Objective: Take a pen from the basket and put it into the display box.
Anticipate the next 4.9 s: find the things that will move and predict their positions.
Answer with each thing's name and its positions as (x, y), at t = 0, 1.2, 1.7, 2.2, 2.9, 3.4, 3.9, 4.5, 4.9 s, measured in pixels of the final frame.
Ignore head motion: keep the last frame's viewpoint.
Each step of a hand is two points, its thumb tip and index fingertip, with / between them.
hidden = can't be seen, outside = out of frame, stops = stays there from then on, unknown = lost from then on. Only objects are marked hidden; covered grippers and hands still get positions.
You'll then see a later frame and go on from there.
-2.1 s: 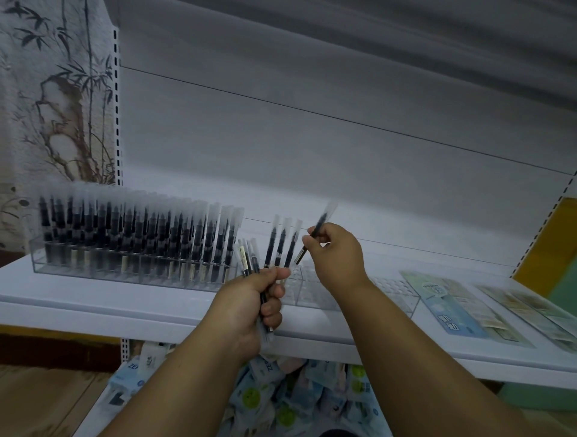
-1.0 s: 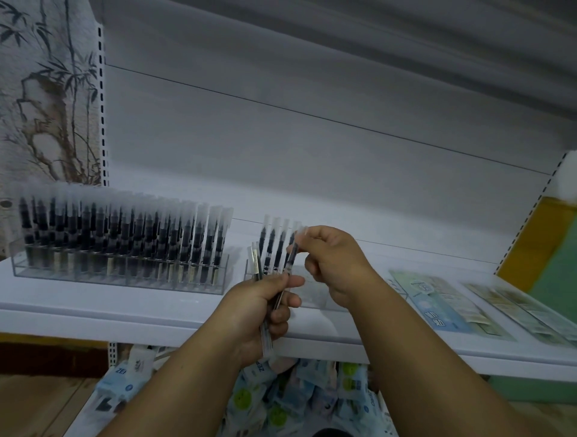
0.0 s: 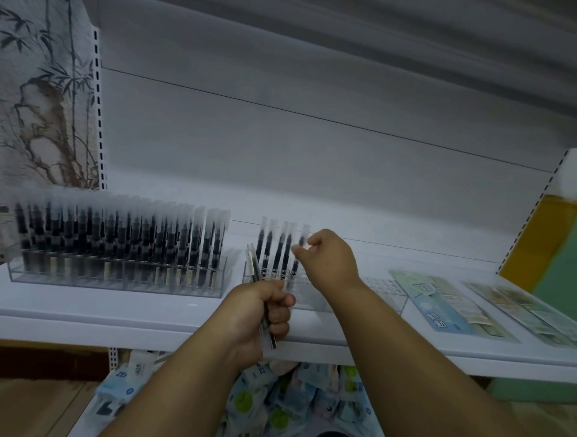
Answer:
black pen with clear cap: hidden (319, 240) (308, 252) (318, 255) stops
black pen with clear cap: hidden hidden (264, 299) (264, 274) (339, 237) (341, 243) (319, 255) (318, 256) (315, 259)
left hand: (282, 298)/(284, 284) (290, 280)/(293, 281) (286, 277)/(296, 281) (253, 241)/(293, 261) (295, 276)/(301, 273) (285, 310)/(285, 293) (284, 320)/(287, 295) (287, 317)/(289, 295) (290, 321)/(288, 301)
right hand: (297, 245)/(306, 249) (327, 215)/(332, 205) (318, 221)/(314, 221) (292, 247)/(292, 264) (349, 216)/(363, 212) (348, 217)/(355, 212) (330, 225)/(330, 224) (338, 234)/(328, 228) (328, 239)/(319, 223)

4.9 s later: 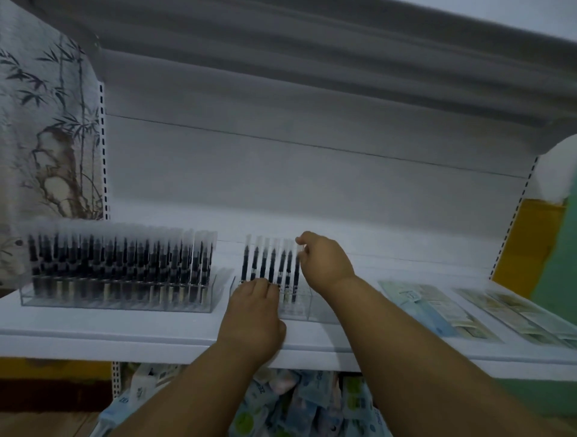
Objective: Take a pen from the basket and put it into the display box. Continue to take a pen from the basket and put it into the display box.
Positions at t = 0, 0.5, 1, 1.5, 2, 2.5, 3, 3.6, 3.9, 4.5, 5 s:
black pen with clear cap: hidden hidden hidden hidden hidden hidden hidden outside outside outside (170, 436)
left hand: (274, 329)/(273, 311) (255, 314)/(256, 284) outside outside outside outside outside outside outside outside outside
right hand: (307, 250)/(299, 237) (287, 251)/(287, 222) outside outside outside outside outside outside outside outside (165, 433)/outside

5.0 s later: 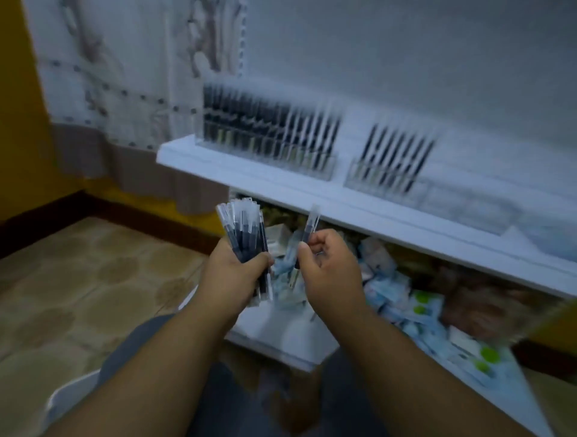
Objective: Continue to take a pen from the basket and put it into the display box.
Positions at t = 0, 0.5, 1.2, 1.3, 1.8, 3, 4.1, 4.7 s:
large bunch of black pens: (247, 248) (350, 199) (378, 178) (378, 177) (383, 178) (404, 180) (399, 184) (406, 188)
black pen with clear cap: (304, 245) (430, 192) (442, 145) (442, 144) (431, 162) (439, 153) stops
black pen with clear cap: hidden hidden hidden hidden hidden (456, 155) (453, 150) (469, 143)
left hand: (275, 255)/(265, 242) (375, 200)/(365, 189) (399, 179)/(393, 172) (401, 178)/(393, 171) (407, 179)/(399, 172) (430, 176)/(427, 175) (424, 176)/(426, 179) (433, 178)/(438, 178)
right hand: (302, 241)/(308, 247) (432, 184)/(438, 189) (448, 136)/(451, 142) (447, 136)/(451, 144) (428, 156)/(443, 173) (455, 161)/(450, 144) (438, 169)/(447, 173) (428, 162)/(426, 172)

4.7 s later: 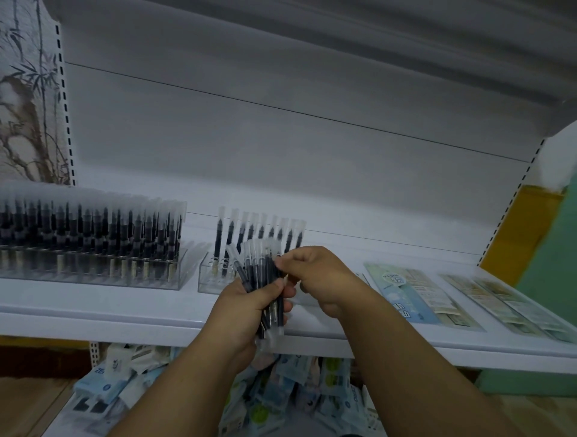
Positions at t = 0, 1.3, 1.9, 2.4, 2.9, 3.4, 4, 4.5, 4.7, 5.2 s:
large bunch of black pens: (263, 288) (261, 290) (268, 288) (278, 290) (277, 290) (275, 294) (280, 295) (273, 293) stops
black pen with clear cap: (278, 279) (308, 249) stops
black pen with clear cap: hidden hidden hidden (304, 269) (330, 237) (317, 248) (317, 251) stops
black pen with clear cap: hidden hidden hidden hidden hidden hidden (289, 281) (337, 245) (347, 237) (331, 241)
left hand: (281, 281)/(287, 277) (280, 288)/(282, 285) (288, 284)/(291, 280) (297, 286)/(301, 281) (299, 285)/(299, 284) (298, 288)/(299, 287) (304, 288)/(302, 291) (294, 279)/(297, 287) stops
right hand: (277, 259)/(276, 271) (311, 235)/(320, 253) (300, 245)/(304, 261) (309, 250)/(307, 234) (343, 221)/(346, 203) (333, 230)/(325, 214) (283, 254)/(287, 246) (353, 210)/(364, 208) (355, 206)/(367, 200) (345, 209)/(356, 207)

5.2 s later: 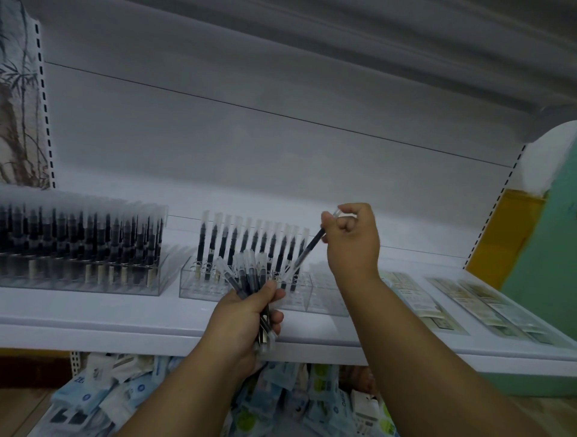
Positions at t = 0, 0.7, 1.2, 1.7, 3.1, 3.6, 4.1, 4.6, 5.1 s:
large bunch of black pens: (255, 294) (252, 283) (255, 290) (254, 290) (276, 294) (283, 297) (290, 299) (279, 286) (280, 283)
black pen with clear cap: (312, 245) (331, 234) (311, 253) stops
black pen with clear cap: hidden hidden hidden hidden hidden hidden (312, 283) (349, 242) (329, 246)
left hand: (273, 281)/(278, 289) (274, 269)/(274, 280) (277, 277)/(275, 285) (272, 273)/(275, 283) (293, 281)/(296, 289) (301, 286)/(303, 292) (309, 276)/(315, 288) (299, 275)/(300, 281) (299, 269)/(302, 275)
right hand: (328, 212)/(339, 211) (323, 240)/(323, 252) (307, 261)/(320, 269) (303, 258)/(327, 267) (329, 237)/(331, 224) (326, 236)/(325, 225) (304, 250)/(310, 243) (367, 203)/(372, 209) (348, 210)/(351, 216)

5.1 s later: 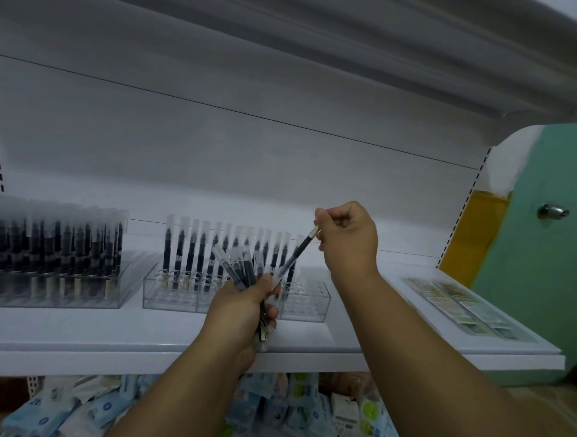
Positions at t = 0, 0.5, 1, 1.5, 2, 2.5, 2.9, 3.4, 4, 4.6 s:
large bunch of black pens: (251, 290) (252, 280) (248, 289) (271, 293) (264, 297) (264, 300) (270, 297) (272, 298) (280, 287) (272, 271)
black pen with clear cap: (298, 251) (314, 246) (304, 263) (304, 265) stops
black pen with clear cap: hidden hidden hidden (282, 278) (319, 252) (311, 268) (311, 271) stops
black pen with clear cap: hidden hidden hidden hidden hidden hidden (281, 285) (301, 283) (324, 250) (308, 259)
left hand: (270, 275)/(273, 282) (272, 268)/(274, 271) (269, 275)/(274, 284) (292, 281)/(301, 291) (283, 288)/(280, 294) (257, 263)/(285, 295) (279, 259)/(293, 291) (285, 281)/(290, 293) (297, 277)/(291, 290) (290, 257)/(289, 277)
right hand: (320, 213)/(323, 219) (315, 242)/(315, 232) (299, 265)/(313, 272) (281, 261)/(281, 251) (329, 226)/(335, 220) (318, 244)/(313, 238) (281, 257)/(282, 256) (329, 237)/(327, 239) (354, 235)/(355, 227) (319, 257)/(319, 253)

